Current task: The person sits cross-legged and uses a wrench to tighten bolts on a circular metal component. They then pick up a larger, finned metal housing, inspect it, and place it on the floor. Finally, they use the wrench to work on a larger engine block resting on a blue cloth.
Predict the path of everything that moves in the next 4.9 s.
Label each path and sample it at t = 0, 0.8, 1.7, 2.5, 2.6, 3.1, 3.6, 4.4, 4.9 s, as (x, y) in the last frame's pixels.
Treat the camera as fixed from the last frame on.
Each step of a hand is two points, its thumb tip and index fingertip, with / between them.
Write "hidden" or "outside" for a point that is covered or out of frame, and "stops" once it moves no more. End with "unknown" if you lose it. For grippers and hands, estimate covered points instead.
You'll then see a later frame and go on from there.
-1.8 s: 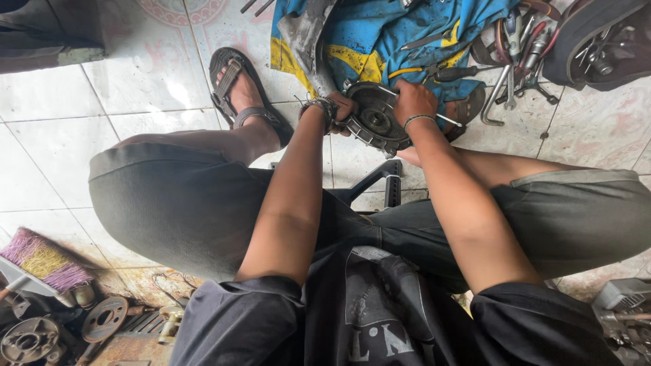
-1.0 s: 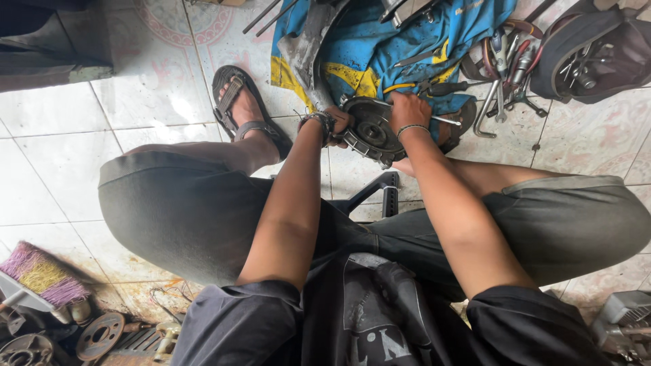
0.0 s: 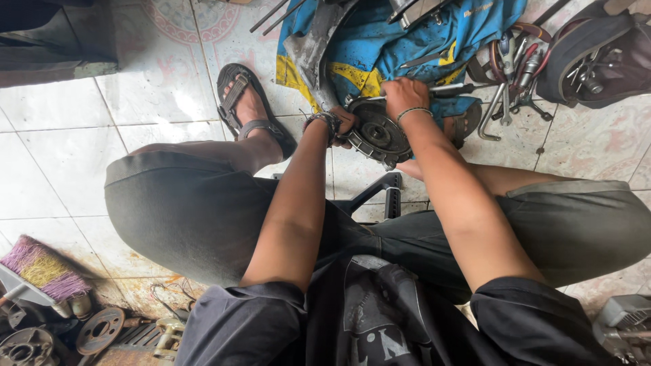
long thin steel rod tool: (414, 94) (432, 102) (429, 127) (428, 121) (428, 122) (412, 112) (415, 119) (423, 118) (406, 109)
left hand: (361, 143)/(358, 137) (357, 135)/(353, 131) (350, 143)/(354, 138) (354, 149)/(355, 135) (355, 141)/(351, 136) (362, 145)/(355, 138) (352, 142)/(348, 135) (358, 156)/(355, 137) (357, 142)/(350, 135)
right hand: (391, 98)/(385, 104) (400, 101)/(398, 105) (401, 117)/(401, 114) (402, 113)/(401, 113) (403, 116)/(403, 114) (387, 108)/(384, 106) (390, 111)/(387, 107) (394, 107)/(393, 109) (383, 104)/(380, 108)

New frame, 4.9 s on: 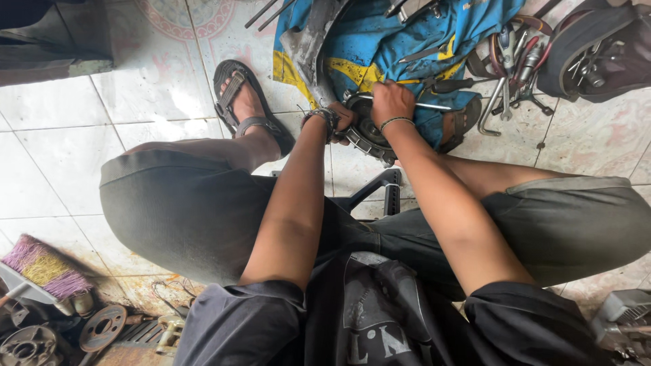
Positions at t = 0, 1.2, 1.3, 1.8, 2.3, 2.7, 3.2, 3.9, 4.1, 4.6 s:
long thin steel rod tool: (404, 103) (416, 93) (419, 94) (406, 92) (426, 112) (428, 107) (435, 98) (417, 99) (420, 100) (411, 97)
left hand: (354, 137)/(348, 130) (366, 129)/(357, 135) (363, 129)/(357, 136) (362, 128)/(358, 138) (354, 144)/(350, 133) (356, 136)/(350, 133) (353, 152)/(352, 131) (358, 123)/(357, 132) (358, 132)/(353, 134) (359, 135)/(353, 134)
right hand: (380, 97)/(378, 102) (383, 95)/(377, 100) (386, 96)/(381, 101) (380, 97)/(374, 102) (401, 101)/(401, 107) (401, 102)/(398, 104) (406, 98)/(399, 97) (391, 96)/(388, 92) (391, 99)/(388, 97) (383, 91)/(380, 87)

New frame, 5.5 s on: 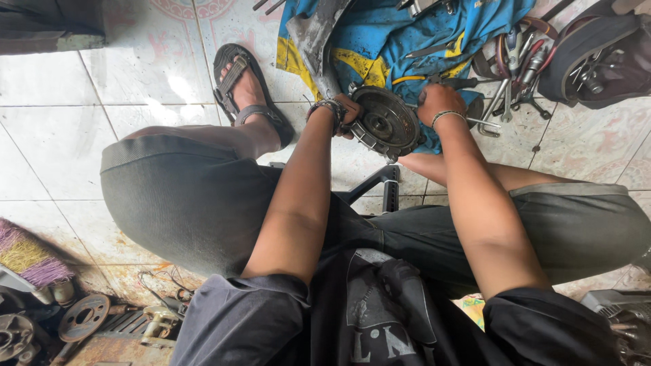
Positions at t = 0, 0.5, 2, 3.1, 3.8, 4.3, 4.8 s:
long thin steel rod tool: (453, 115) (435, 105) (417, 106) (448, 112) (433, 106) (428, 110) (426, 103)
left hand: (355, 128)/(351, 125) (361, 129)/(356, 125) (363, 120)/(357, 120) (354, 140)/(354, 128) (350, 134)/(350, 130) (359, 121)/(358, 127) (372, 140)/(361, 140)
right hand: (424, 108)/(423, 108) (401, 95)/(399, 92) (385, 103)/(383, 102) (425, 106)/(429, 115) (406, 94)/(405, 90) (403, 94)/(402, 94) (391, 96)/(386, 93)

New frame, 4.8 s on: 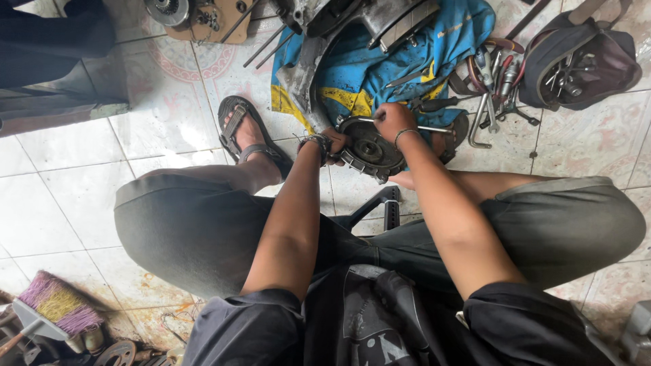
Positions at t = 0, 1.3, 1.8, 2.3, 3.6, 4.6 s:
round finned metal housing: (369, 149) (383, 105) (392, 103) (376, 90) (392, 98) (382, 91)
long thin steel rod tool: (405, 125) (459, 111) (482, 101) (546, 116) (503, 112) (496, 81)
left hand: (358, 164)/(349, 165) (374, 132)/(380, 104) (380, 125)/(369, 113) (331, 115)/(335, 111) (343, 125)/(351, 119) (342, 129)/(337, 101)
right hand: (372, 123)/(368, 121) (437, 106)/(447, 98) (466, 100)/(470, 93) (539, 102)/(532, 80) (525, 87)/(510, 75) (495, 73)/(487, 71)

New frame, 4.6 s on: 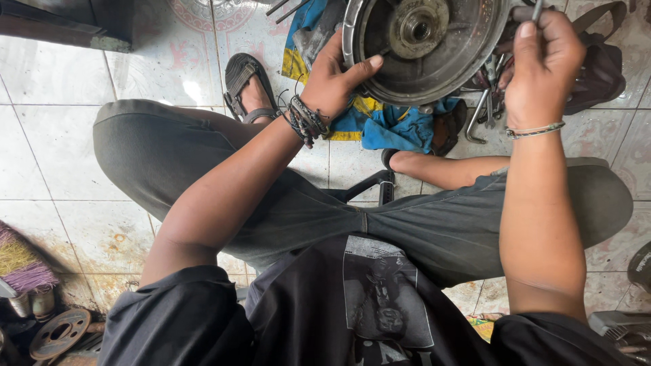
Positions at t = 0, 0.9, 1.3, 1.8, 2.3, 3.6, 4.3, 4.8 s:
round finned metal housing: (422, 36) (387, 44) (383, 45) (382, 44) (390, 74) (390, 89) (386, 92) (385, 95)
long thin steel rod tool: (529, 41) (499, 95) (490, 96) (467, 106) (501, 55) (500, 72) (480, 74) (483, 77)
left hand: (380, 65)/(377, 39) (365, 68)/(343, 46) (364, 68)/(340, 43) (360, 68)/(339, 40) (364, 89)/(355, 78) (366, 107)/(357, 89) stops
right hand: (530, 30)/(521, 31) (460, 84)/(452, 76) (447, 87)/(440, 77) (437, 95)/(429, 89) (459, 51)/(455, 45) (453, 68)/(446, 67) (439, 70)/(430, 70) (435, 75)/(426, 69)

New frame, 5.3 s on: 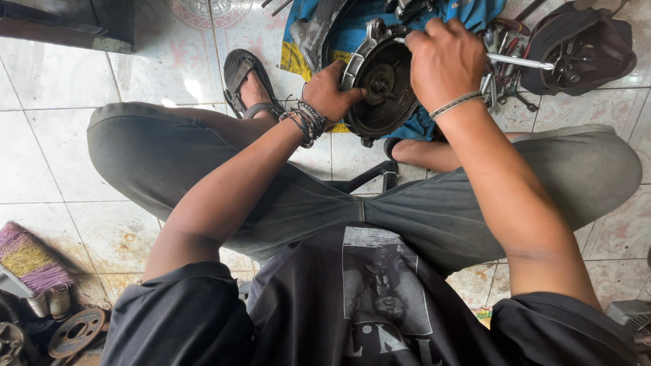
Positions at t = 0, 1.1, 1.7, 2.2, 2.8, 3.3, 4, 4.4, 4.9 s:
round finned metal housing: (379, 83) (370, 98) (379, 86) (385, 74) (383, 64) (372, 43) (362, 31) (363, 36) (373, 47)
long thin steel rod tool: (473, 54) (448, 65) (480, 49) (492, 50) (490, 60) (489, 72) (464, 83) (455, 86) (440, 90)
left hand: (368, 95)/(351, 84) (369, 101)/(351, 89) (367, 94)/(348, 86) (358, 90)/(348, 75) (354, 86)/(337, 66) (346, 67)/(337, 49) (339, 56)/(331, 40) (342, 59)/(333, 50) (351, 59)/(339, 59)
right hand: (423, 58)/(416, 58) (397, 78)/(399, 84) (429, 56)/(420, 52) (439, 47)/(436, 42) (446, 48)/(440, 40) (451, 62)/(442, 62) (428, 82)/(422, 84) (414, 89)/(407, 88) (381, 94)/(393, 93)

